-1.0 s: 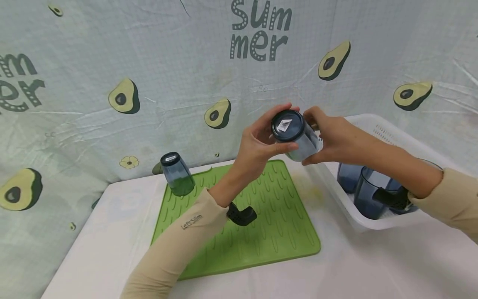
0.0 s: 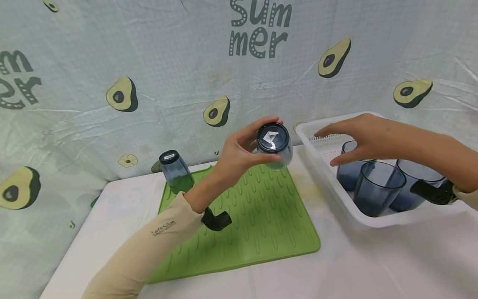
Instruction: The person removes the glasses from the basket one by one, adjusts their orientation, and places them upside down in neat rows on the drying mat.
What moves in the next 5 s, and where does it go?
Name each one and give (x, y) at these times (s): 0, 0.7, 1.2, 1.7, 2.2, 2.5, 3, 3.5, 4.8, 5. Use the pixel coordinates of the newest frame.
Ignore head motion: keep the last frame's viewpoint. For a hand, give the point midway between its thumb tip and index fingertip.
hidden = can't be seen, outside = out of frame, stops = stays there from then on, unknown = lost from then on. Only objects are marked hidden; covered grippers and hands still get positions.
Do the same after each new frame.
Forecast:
blue translucent glass: (275, 145) (255, 154) (245, 151) (224, 154) (206, 163) (202, 168) stops
left hand: (276, 139) (255, 147) (245, 144) (224, 145) (203, 153) (199, 157) (200, 160) (202, 161) (198, 155) (198, 154)
right hand: (320, 152) (363, 156) (388, 160) (413, 165) (408, 170) stops

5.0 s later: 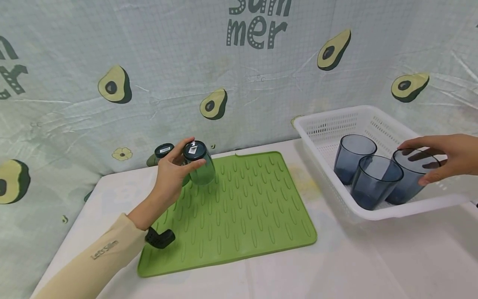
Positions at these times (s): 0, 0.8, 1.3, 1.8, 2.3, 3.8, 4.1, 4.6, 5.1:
blue translucent glass: (412, 175) (411, 175) (411, 176) (411, 175) (402, 162) (388, 135) (396, 122) (402, 111) (393, 104)
right hand: (403, 165) (401, 164) (400, 164) (400, 163) (394, 152) (385, 125) (395, 107) (402, 93) (395, 84)

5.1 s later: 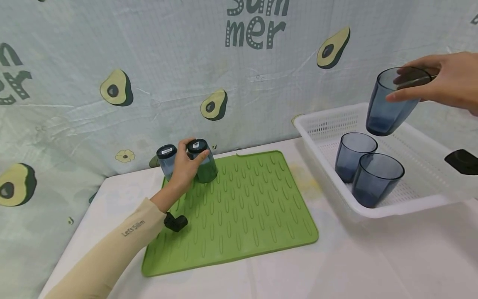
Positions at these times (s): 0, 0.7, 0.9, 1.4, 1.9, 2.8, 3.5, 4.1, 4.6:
blue translucent glass: (394, 101) (392, 102) (389, 101) (383, 99) (374, 99) (367, 103) (360, 104) (351, 106) (344, 111)
left hand: (198, 145) (196, 144) (194, 144) (194, 138) (202, 134) (218, 141) (228, 148) (238, 150) (247, 151)
right hand: (395, 81) (392, 83) (390, 83) (383, 82) (375, 86) (366, 92) (359, 92) (347, 96) (338, 101)

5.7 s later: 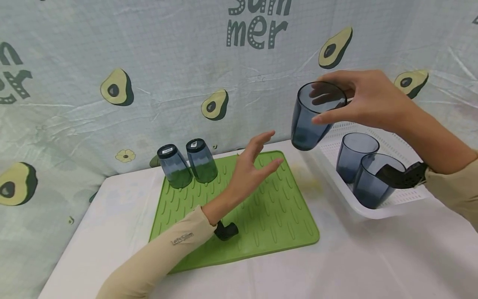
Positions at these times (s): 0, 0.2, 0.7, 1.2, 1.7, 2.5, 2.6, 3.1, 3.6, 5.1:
blue translucent glass: (316, 115) (312, 116) (308, 116) (305, 117) (301, 129) (295, 140) (295, 140) (276, 144) (252, 146) (236, 150)
left hand: (274, 147) (276, 145) (281, 142) (279, 142) (272, 146) (269, 133) (269, 132) (264, 135) (246, 137) (230, 141)
right hand: (309, 106) (307, 107) (303, 105) (305, 103) (309, 118) (304, 143) (302, 142) (308, 145) (345, 151) (378, 168)

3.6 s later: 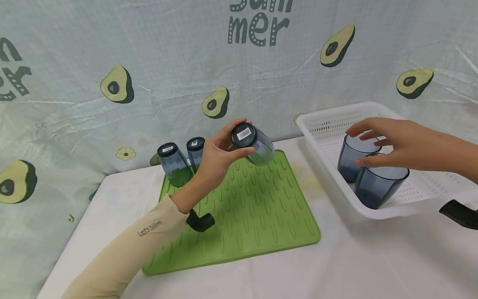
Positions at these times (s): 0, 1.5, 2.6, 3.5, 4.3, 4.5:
blue translucent glass: (253, 144) (237, 148) (230, 155) (234, 155) (230, 156) (230, 156)
blue translucent glass: (380, 181) (383, 180) (401, 155) (369, 131) stops
left hand: (247, 134) (231, 139) stops
right hand: (347, 149) (381, 168) (400, 142) (362, 122) stops

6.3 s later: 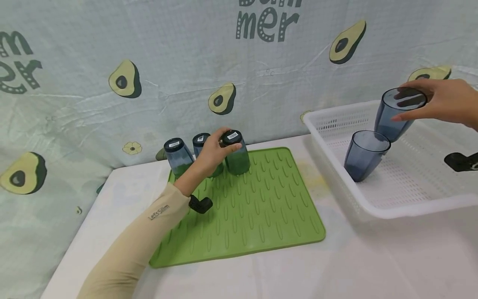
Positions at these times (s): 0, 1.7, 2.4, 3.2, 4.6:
blue translucent glass: (397, 114) (407, 106) (409, 100) (402, 97) (361, 111)
left hand: (233, 136) (234, 137) (232, 136) (239, 147) (271, 154)
right hand: (395, 106) (400, 90) (401, 90) (393, 86) (357, 107)

